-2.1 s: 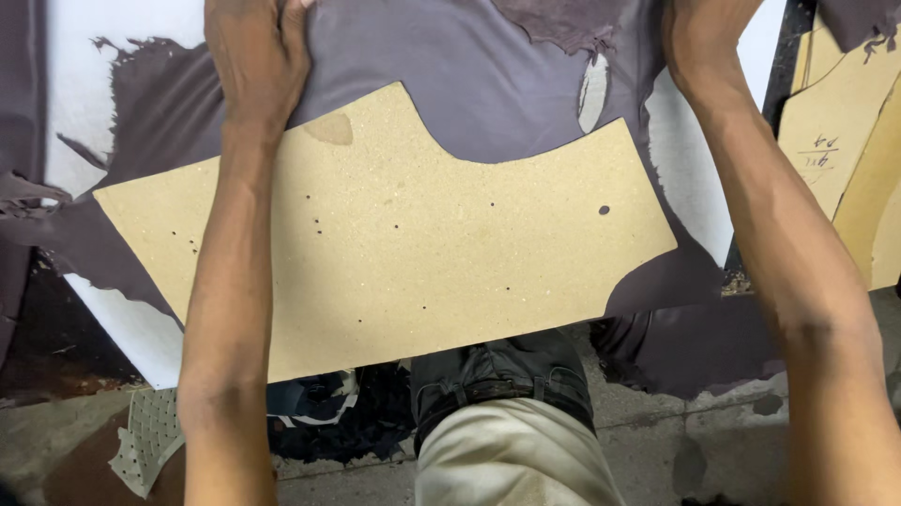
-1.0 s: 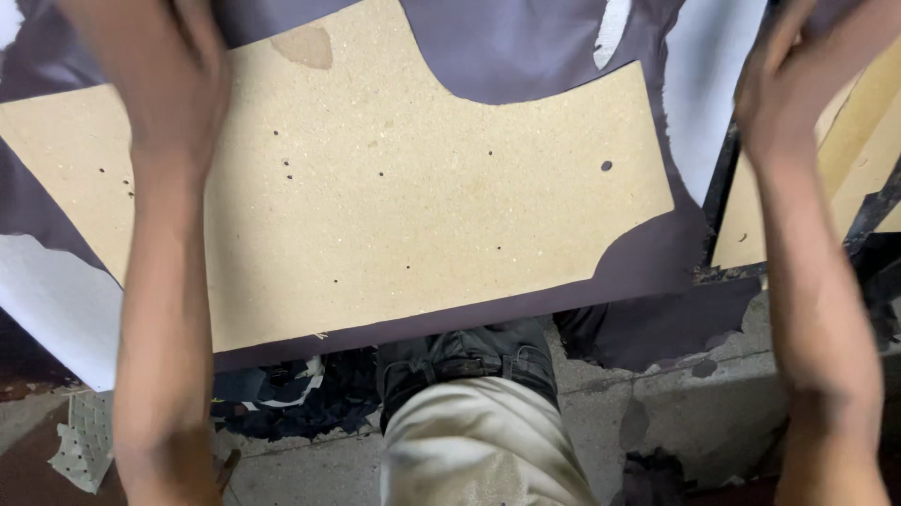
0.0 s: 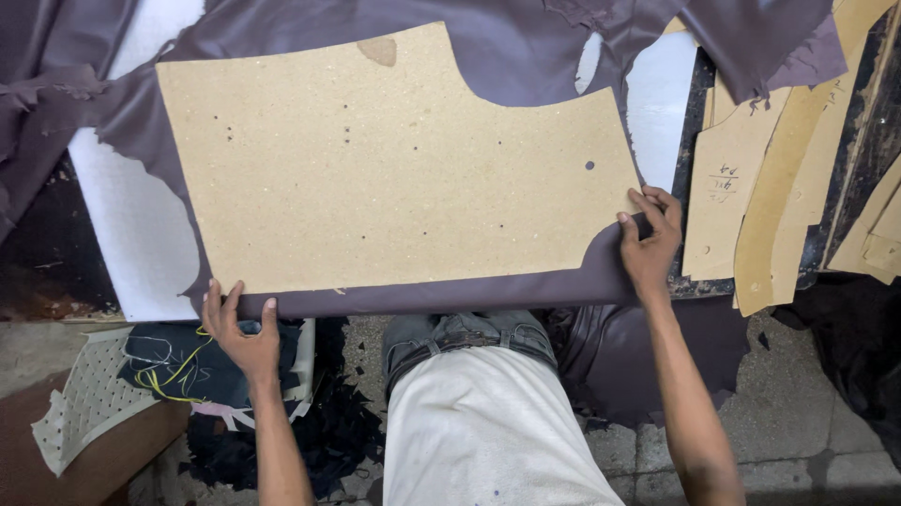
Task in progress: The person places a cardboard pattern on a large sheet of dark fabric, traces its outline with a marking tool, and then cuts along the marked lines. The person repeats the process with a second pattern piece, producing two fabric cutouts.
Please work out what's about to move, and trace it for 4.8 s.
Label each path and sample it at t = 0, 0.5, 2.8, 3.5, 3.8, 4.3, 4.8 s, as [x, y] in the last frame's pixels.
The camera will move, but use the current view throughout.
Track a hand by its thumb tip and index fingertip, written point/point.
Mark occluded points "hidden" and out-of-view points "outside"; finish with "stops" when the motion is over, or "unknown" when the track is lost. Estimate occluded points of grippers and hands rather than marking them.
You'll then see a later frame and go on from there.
large tan cardboard vest pattern: [387, 171] [434, 161] [420, 164] [404, 158] [417, 154] [417, 135] [396, 168]
dark purple leather sheet: [514, 59] [514, 59] [287, 191] [278, 202] [274, 207] [524, 85] [524, 85]
left hand: [275, 303]/[244, 285] [243, 307]/[229, 295] [176, 102]/[175, 71] unknown
right hand: [620, 218]/[630, 194] [564, 249]/[638, 186] [309, 236]/[324, 233] [288, 223]/[303, 212] [250, 215]/[269, 182] [341, 203]/[353, 183] [555, 251]/[583, 236]

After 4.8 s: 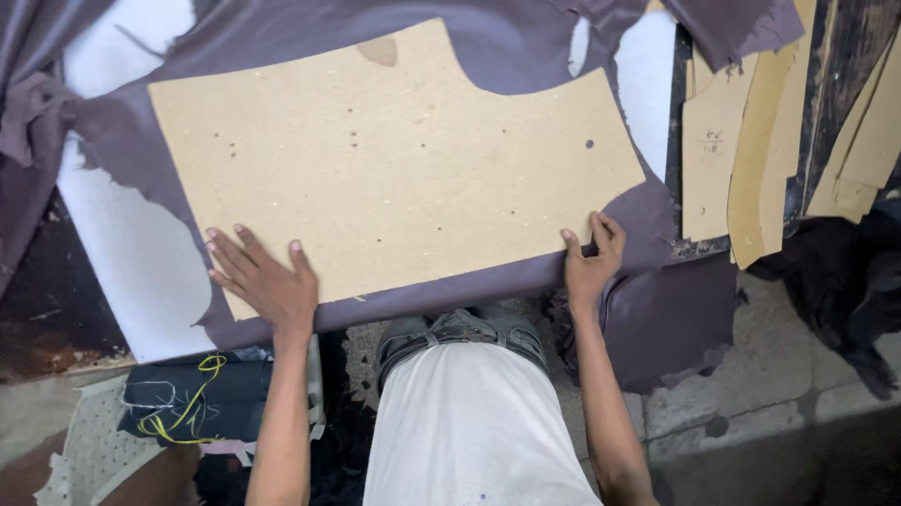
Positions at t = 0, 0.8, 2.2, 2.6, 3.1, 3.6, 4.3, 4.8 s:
large tan cardboard vest pattern: [391, 171] [398, 165] [412, 165] [411, 166] [433, 164] [407, 178] [407, 164] [395, 164]
dark purple leather sheet: [507, 49] [507, 49] [507, 49] [507, 49] [507, 49] [507, 49] [584, 222] [520, 265]
left hand: [294, 241]/[234, 226] [278, 237]/[213, 227] [275, 231]/[221, 208] [277, 231]/[222, 207] [275, 234]/[221, 211] [268, 235]/[217, 212] [259, 250]/[211, 235] [347, 324]/[313, 299]
right hand: [565, 234]/[591, 216] [546, 286]/[555, 285] [573, 239]/[577, 225] [575, 240]/[575, 226] [576, 260]/[578, 253] [495, 324]/[495, 313] [575, 281]/[598, 258] [543, 332]/[564, 319]

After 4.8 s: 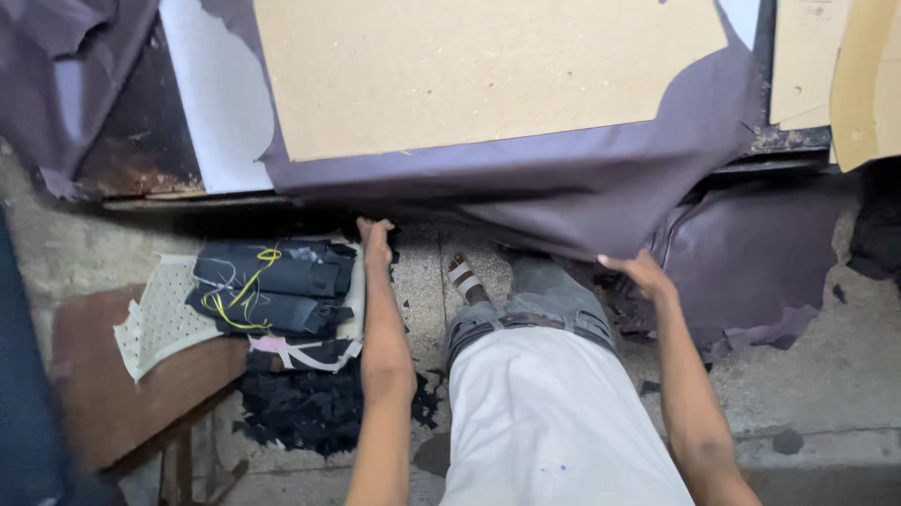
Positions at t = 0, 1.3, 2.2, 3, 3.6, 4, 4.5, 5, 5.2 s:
dark purple leather sheet: [577, 176] [528, 227] outside stops
teal utility knife: hidden hidden hidden [664, 139] [647, 154] [634, 159] [653, 145] [762, 55] [736, 46]
left hand: [393, 206]/[365, 184] [366, 300]/[369, 295] [580, 465]/[593, 463] [648, 150]/[637, 129] [663, 135]/[674, 131] [636, 141]/[655, 135] [665, 139]/[680, 134] [699, 66]/[721, 37] [686, 78]/[722, 32]
right hand: [595, 253]/[621, 247] [702, 315]/[712, 299] outside/[638, 481] [707, 178]/[715, 169] [659, 178]/[625, 181] [649, 165]/[614, 173] [661, 167]/[632, 178] [759, 65]/[745, 76] [747, 54]/[738, 69]

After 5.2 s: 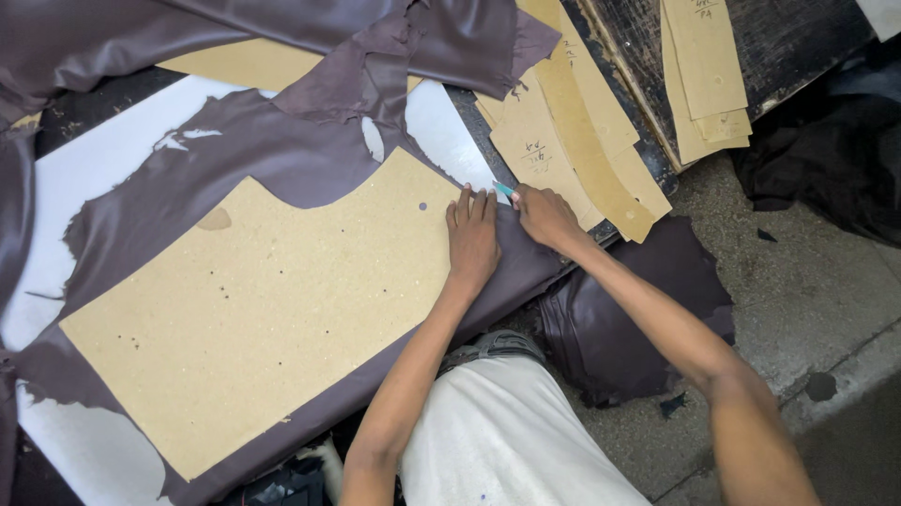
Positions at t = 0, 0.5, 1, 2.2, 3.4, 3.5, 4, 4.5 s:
teal utility knife: [508, 193] [508, 196] [511, 188] [318, 310] [188, 348] [163, 312] [116, 270] [115, 298]
left hand: [486, 232]/[490, 193] [497, 225]/[494, 192] [493, 223]/[494, 185] [224, 341]/[174, 348] [291, 322]/[273, 313] [276, 331]/[240, 325] [279, 346]/[230, 346] [294, 350]/[248, 346]
right hand: [518, 197]/[522, 204] [517, 201]/[518, 199] [519, 194]/[524, 195] [314, 307]/[283, 310] [220, 365]/[211, 382] [198, 332]/[189, 350] [116, 272]/[108, 269] [119, 293]/[109, 292]

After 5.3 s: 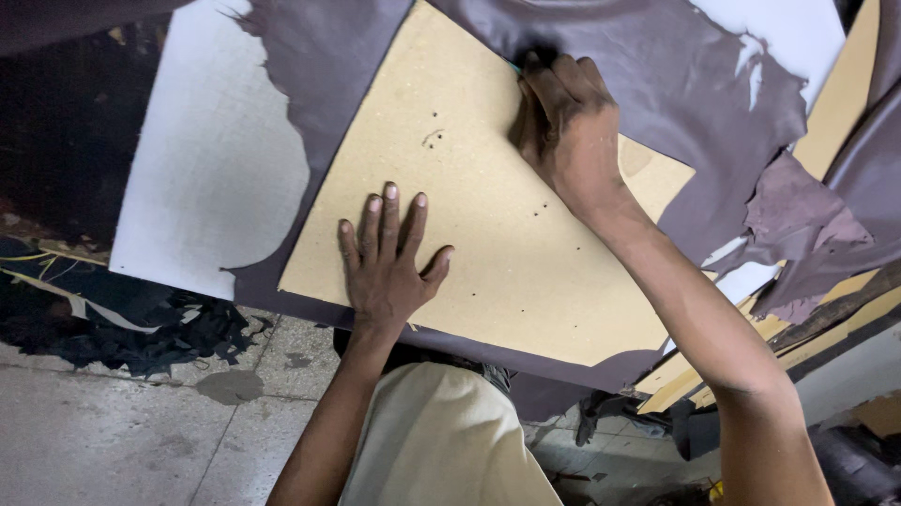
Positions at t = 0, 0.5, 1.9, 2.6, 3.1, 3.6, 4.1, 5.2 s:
teal utility knife: [518, 70] [678, 166] [622, 230] [690, 275] [691, 295] [657, 301] [613, 360] [407, 329]
left hand: [447, 247]/[422, 196] [409, 237]/[370, 181] [565, 236]/[638, 160] [560, 230]/[623, 160] [631, 326]/[671, 282] [604, 318]/[664, 275] [607, 310]/[657, 267] [287, 250]/[298, 233]
right hand: [535, 91]/[526, 65] [689, 181]/[685, 171] [618, 249]/[625, 231] [676, 284]/[670, 261] [691, 293]/[699, 280] [653, 316]/[661, 302] [615, 362]/[619, 355] [400, 324]/[407, 320]

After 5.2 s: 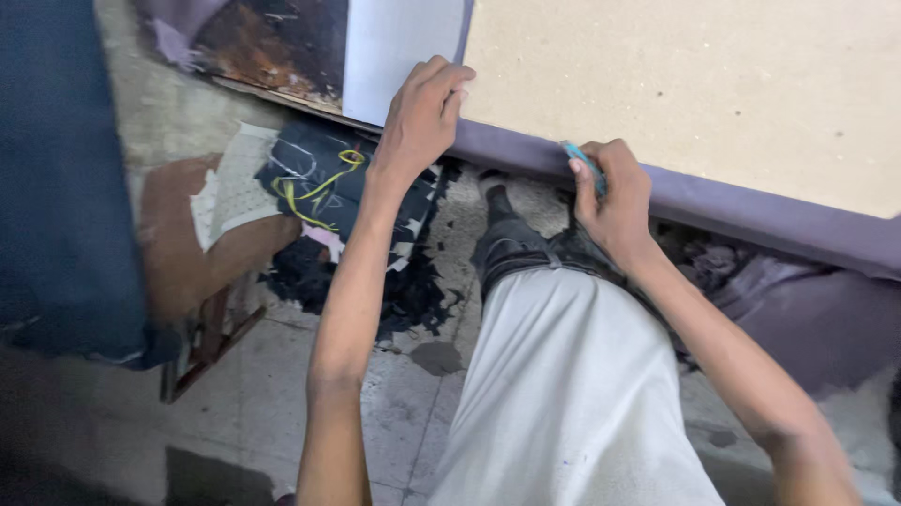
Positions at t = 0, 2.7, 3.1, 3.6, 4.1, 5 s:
teal utility knife: [586, 167] [623, 177] [696, 194] [845, 233] outside outside
right hand: [577, 162]/[584, 157] [604, 202]/[586, 151] [673, 212]/[656, 173] [814, 238]/[794, 203] [897, 254]/[883, 220] outside

